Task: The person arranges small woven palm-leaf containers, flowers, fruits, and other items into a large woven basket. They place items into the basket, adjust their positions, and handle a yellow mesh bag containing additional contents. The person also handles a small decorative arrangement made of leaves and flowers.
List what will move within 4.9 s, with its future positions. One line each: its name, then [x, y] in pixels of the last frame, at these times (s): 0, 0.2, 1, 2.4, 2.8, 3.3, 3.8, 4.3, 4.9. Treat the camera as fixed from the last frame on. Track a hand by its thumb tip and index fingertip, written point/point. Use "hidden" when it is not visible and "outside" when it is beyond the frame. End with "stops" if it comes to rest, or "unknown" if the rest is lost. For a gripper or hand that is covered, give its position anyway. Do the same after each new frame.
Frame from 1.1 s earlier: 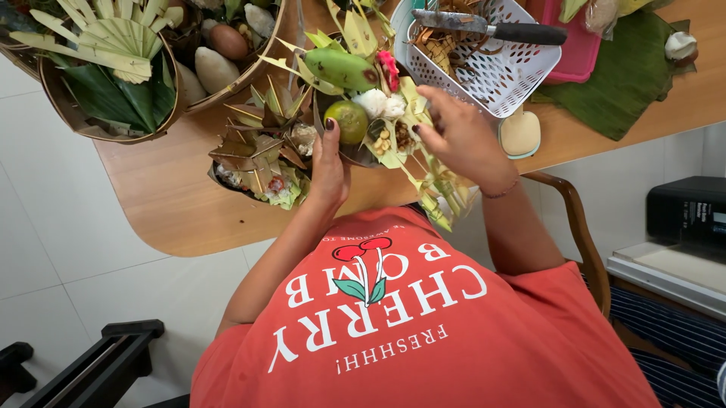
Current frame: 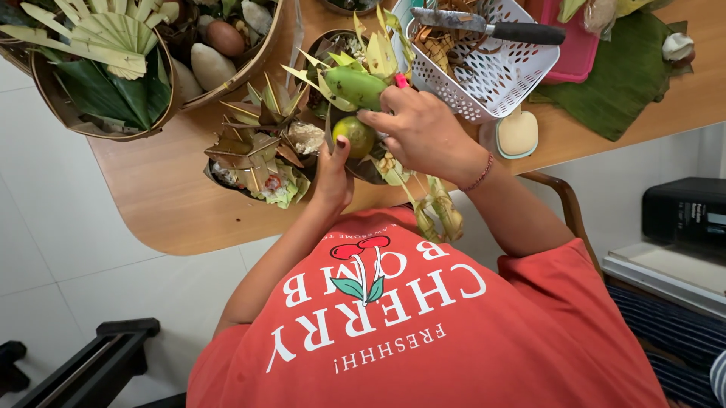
left hand: [342, 133]/[355, 125] [358, 131]/[357, 128] [352, 131]/[353, 125] [343, 130]/[347, 124] stops
right hand: [391, 137]/[368, 119] [391, 136]/[368, 119] [391, 126]/[380, 122] [384, 123]/[374, 121] [388, 124]/[374, 122] [388, 121]/[376, 120] [388, 123]/[375, 119] [390, 128]/[377, 123] [386, 123]/[375, 120]

